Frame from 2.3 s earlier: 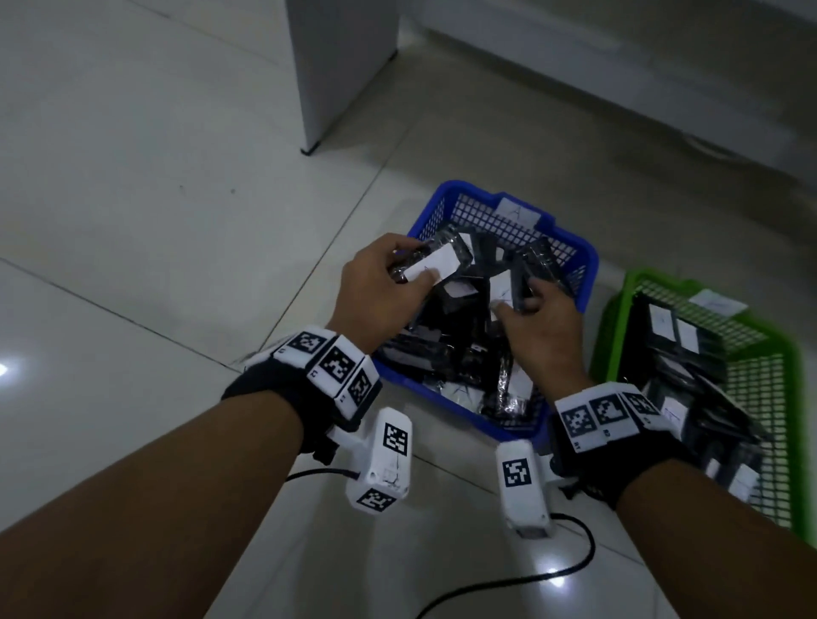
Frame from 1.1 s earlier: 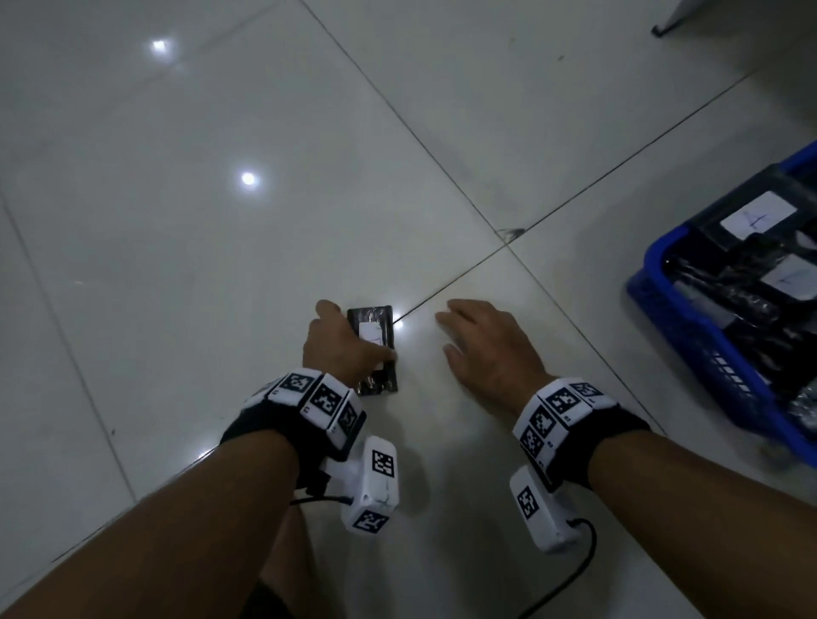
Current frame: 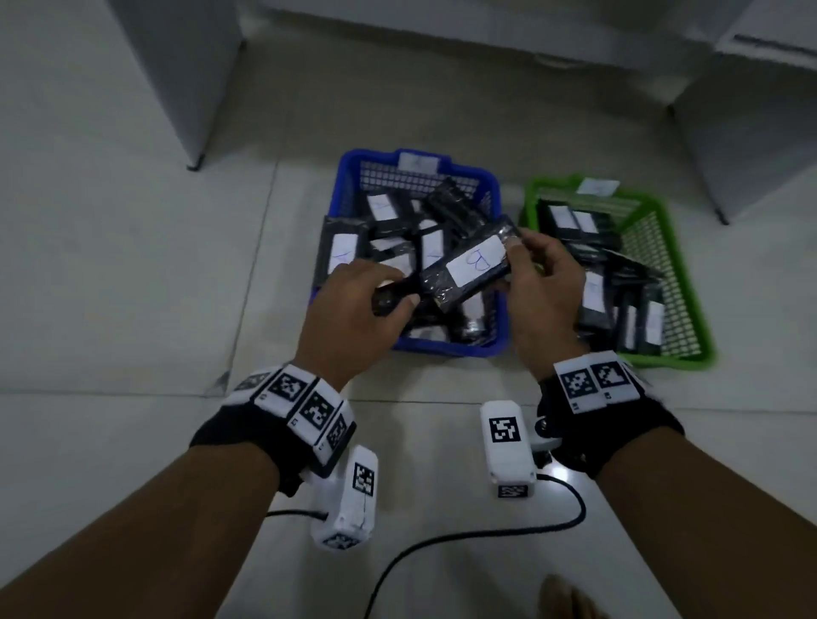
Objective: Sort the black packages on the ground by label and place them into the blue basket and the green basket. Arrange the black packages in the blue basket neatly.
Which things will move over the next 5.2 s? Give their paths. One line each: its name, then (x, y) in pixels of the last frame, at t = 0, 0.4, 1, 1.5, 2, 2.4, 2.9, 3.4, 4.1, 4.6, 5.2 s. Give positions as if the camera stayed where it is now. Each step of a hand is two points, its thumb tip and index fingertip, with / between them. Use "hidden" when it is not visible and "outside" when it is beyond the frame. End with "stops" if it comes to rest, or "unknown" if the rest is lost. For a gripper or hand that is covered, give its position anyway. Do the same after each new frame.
black package labelled B: (470, 264) (637, 294) (635, 318) stops
black package labelled A: (398, 295) (389, 270) (389, 270) (394, 271) (392, 282) (390, 290) hidden hidden hidden hidden hidden
glossy black package: (457, 207) (457, 207) (457, 207) (457, 207) (457, 207) (450, 199) (441, 209) (435, 196) (439, 211) stops
black package labelled A: (383, 208) (383, 208) (383, 208) (383, 208) (383, 208) (386, 205) (383, 196) (390, 201) (411, 185) stops
wide black package labelled A: hidden hidden hidden hidden hidden hidden hidden hidden hidden (420, 235) (412, 215)
shiny wrapped package labelled A: (474, 310) (474, 310) (474, 310) (470, 293) (470, 304) stops
left hand: (413, 298)/(401, 281) (561, 316)/(547, 290) (497, 273)/(492, 260) (410, 289)/(395, 254) (418, 221)/(402, 226) (397, 224)/(378, 219) (411, 188)/(379, 187) (416, 210)/(389, 196) (430, 234)/(409, 214) (426, 209)/(410, 209) (378, 175)/(359, 175)
right hand: (510, 242)/(510, 234) (667, 306)/(683, 294) (564, 258)/(561, 237) (465, 302)/(479, 262) (467, 254)/(465, 237) (465, 202)/(457, 199) (450, 193)/(451, 186) (439, 174)/(440, 169) (442, 207)/(448, 196) (436, 196)/(435, 194) (417, 201)/(412, 188)

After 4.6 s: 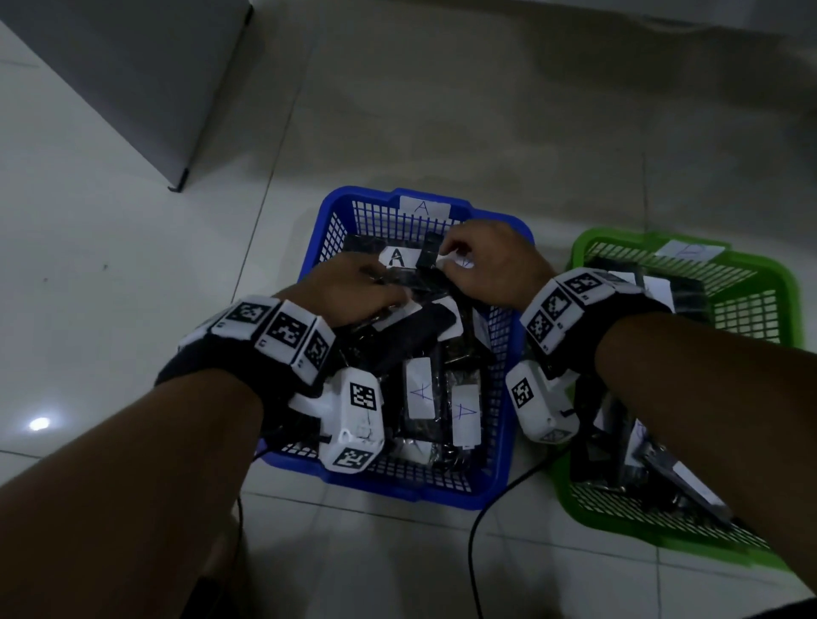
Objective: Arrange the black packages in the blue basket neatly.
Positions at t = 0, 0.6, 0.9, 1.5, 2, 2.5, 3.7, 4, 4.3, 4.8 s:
glossy black package: (453, 260) (452, 261) (451, 261) (449, 262) (458, 234) (462, 243) (458, 263) (454, 265) (456, 268) (460, 273)
wide black package labelled A: (406, 324) (396, 299) (401, 238) (399, 253) (399, 253) hidden hidden hidden hidden (402, 262)
black package labelled A: hidden (337, 287) (351, 280) (377, 268) (388, 269) (388, 254) (383, 262) (384, 260) (406, 243) (466, 243)
left hand: (415, 294)/(400, 282) (355, 243)/(335, 236) (346, 239)/(323, 242) (356, 245)/(338, 241) (364, 242)/(354, 244) (359, 232)/(348, 233) (353, 245)/(348, 234) (348, 247)/(342, 234) (372, 252)/(364, 240) (431, 289)/(422, 266)
right hand: (439, 263)/(440, 256) (405, 280)/(401, 261) (418, 235)/(419, 224) (441, 283)/(447, 252) (459, 245)/(465, 229) (467, 248)/(460, 235) (463, 279)/(463, 226) (463, 280)/(458, 247) (443, 233)/(443, 228) (492, 241)/(482, 217)

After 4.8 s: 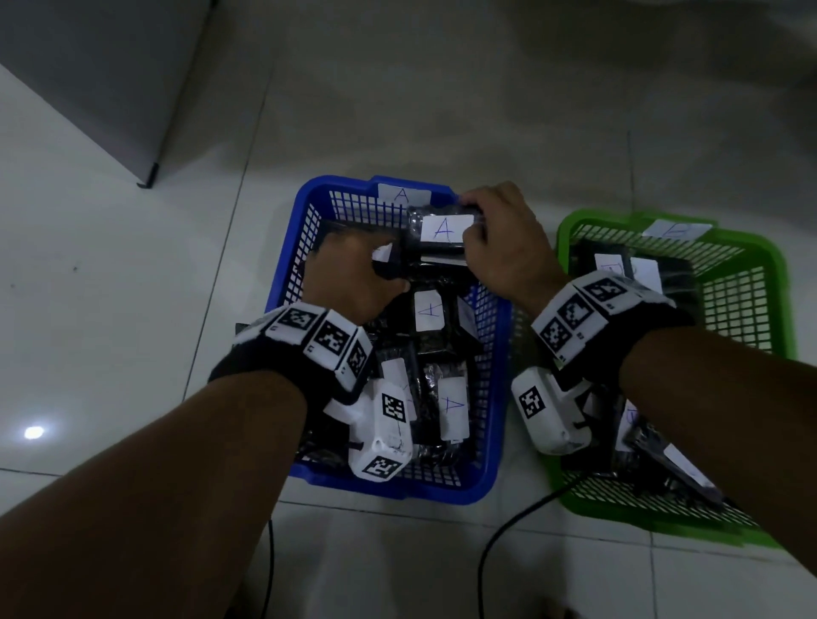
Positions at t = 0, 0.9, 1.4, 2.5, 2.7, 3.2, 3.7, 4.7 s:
wide black package labelled A: (380, 251) (367, 247) (363, 249) (365, 248) (366, 249) (361, 250) hidden hidden
black package labelled A: hidden hidden hidden (416, 210) (407, 213) (351, 219) stops
black package labelled A: hidden hidden hidden hidden hidden hidden (341, 262) (322, 258)
left hand: (412, 278)/(402, 255) (390, 284)/(382, 264) (374, 313)/(369, 300) (356, 274)/(362, 263) (369, 288)/(370, 263) (357, 303)/(345, 296) (348, 347)/(351, 321) (292, 271)/(275, 271)
right hand: (474, 226)/(462, 201) (448, 256)/(444, 249) (398, 307)/(420, 266) (433, 214)/(443, 192) (429, 215)/(440, 198) (371, 222)/(377, 209) (368, 273)/(362, 269) (357, 255)/(363, 232)

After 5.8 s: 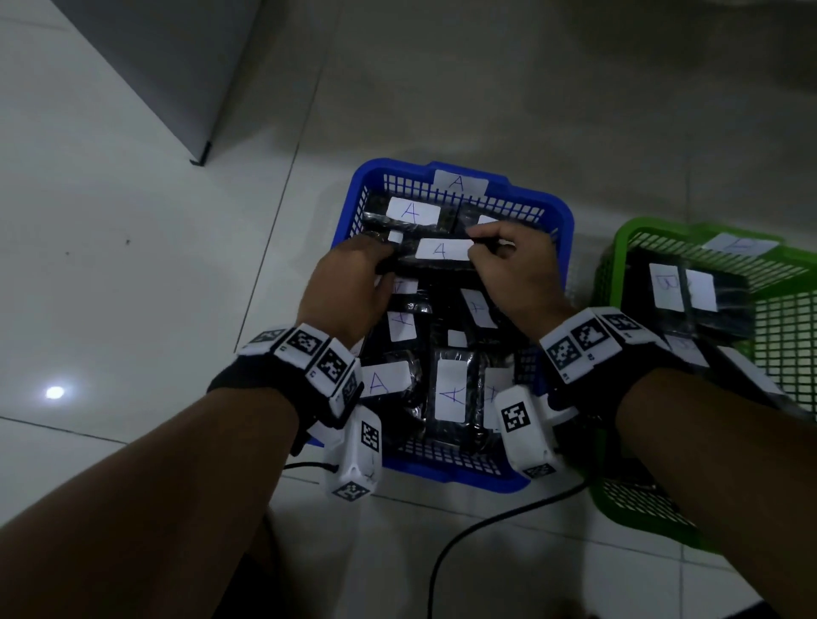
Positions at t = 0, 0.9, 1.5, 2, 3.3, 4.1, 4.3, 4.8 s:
black package labelled A: (442, 250) (411, 246) (423, 239) (417, 246) (404, 253) stops
black package labelled A: hidden hidden hidden hidden hidden (427, 318) (412, 316) (407, 314)
left hand: (389, 277)/(394, 256) (412, 279)/(408, 244) (406, 273)/(408, 243) (394, 267)/(403, 241) (453, 266)/(444, 290) (413, 318)/(399, 292) (397, 307)/(398, 299) (396, 274)/(393, 285)
right hand: (475, 246)/(468, 231) (491, 261)/(489, 226) (448, 234)/(450, 218) (459, 249)/(466, 235) (485, 298)/(482, 297) (503, 311)/(492, 284) (493, 288)/(484, 270) (468, 310)/(465, 283)

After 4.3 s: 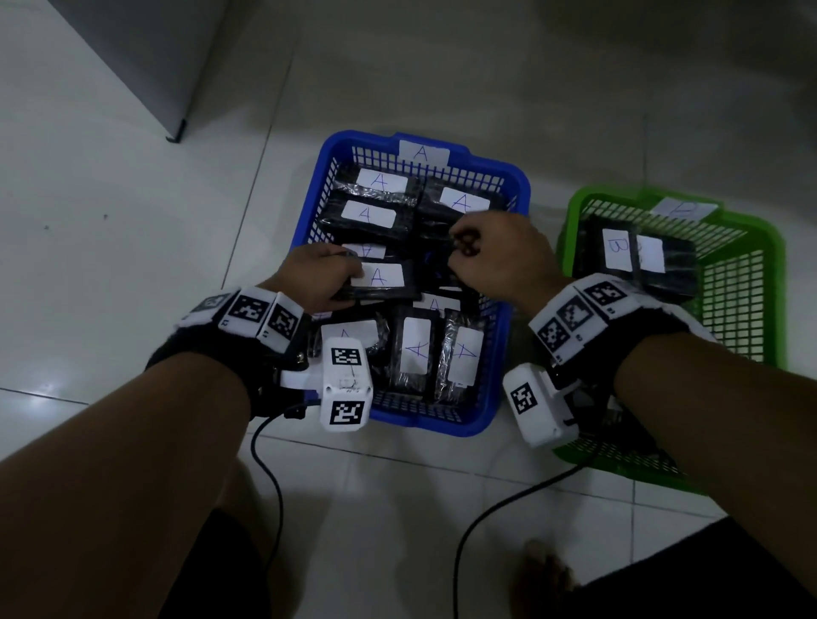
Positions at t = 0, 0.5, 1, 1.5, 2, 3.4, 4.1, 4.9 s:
black package labelled A: (379, 276) (375, 275) (367, 283) (359, 282) (361, 252) stops
small black package labelled A: hidden (402, 249) (396, 263) (404, 260) (404, 260) hidden (374, 274) hidden
shiny wrapped package labelled A: (465, 356) (465, 356) (465, 356) (465, 357) (462, 293) (392, 255) (460, 300) (451, 309)
left hand: (365, 268)/(366, 260) (363, 236)/(362, 249) (385, 260)/(359, 252) (365, 277)/(343, 249) (446, 288)/(423, 280) (377, 246)/(371, 240) (429, 378)/(417, 333) (416, 372)/(415, 313)
right hand: (455, 248)/(447, 232) (431, 269)/(427, 242) (417, 282)/(426, 264) (455, 350)/(440, 317) (451, 264)/(448, 242) (452, 273)/(444, 255) (442, 255)/(441, 245) (458, 258)/(458, 277)

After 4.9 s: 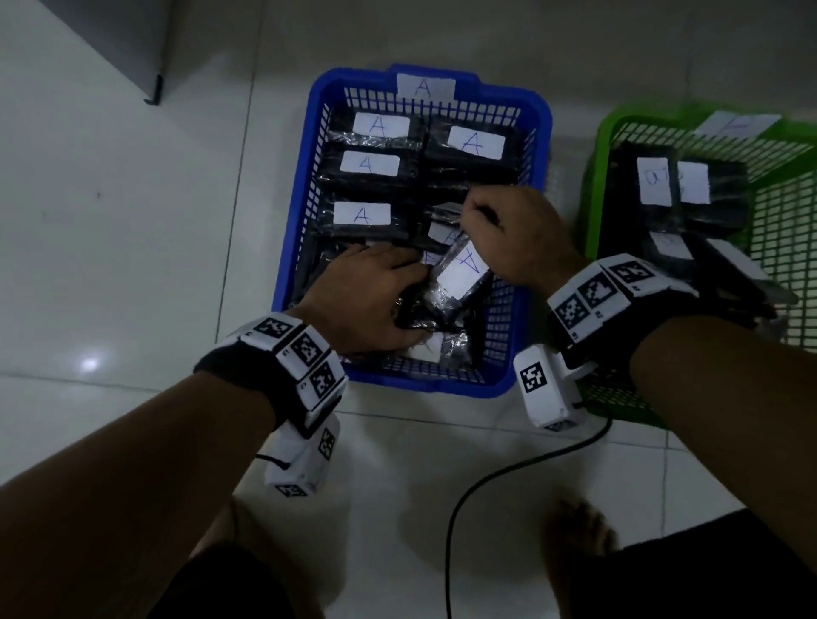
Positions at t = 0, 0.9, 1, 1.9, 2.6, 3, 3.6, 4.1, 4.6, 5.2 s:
shiny wrapped package labelled A: (461, 271) (401, 336) (390, 345) (331, 379) stops
black package labelled A: hidden hidden hidden (433, 278) (424, 275) (428, 241) (441, 243) (469, 237) (481, 257) (487, 255)
black package labelled A: hidden hidden hidden hidden hidden (350, 294) (361, 266) (338, 213) (354, 233) (354, 233)
left hand: (430, 336)/(426, 273) (387, 310)/(403, 263) (390, 316)/(402, 266) (362, 356)/(374, 313) (350, 373)/(383, 354) (358, 252)/(372, 249) (350, 235)/(368, 206) (394, 304)/(405, 269) (420, 337)/(424, 332) (382, 298)/(443, 300)
right hand: (468, 209)/(469, 231) (475, 288)/(471, 295) (460, 298)/(454, 302) (457, 264)/(470, 253) (449, 265)/(467, 242) (463, 249)/(460, 230) (466, 244)/(466, 266) (502, 244)/(500, 248) (510, 270)/(512, 268) (508, 271)/(520, 258)

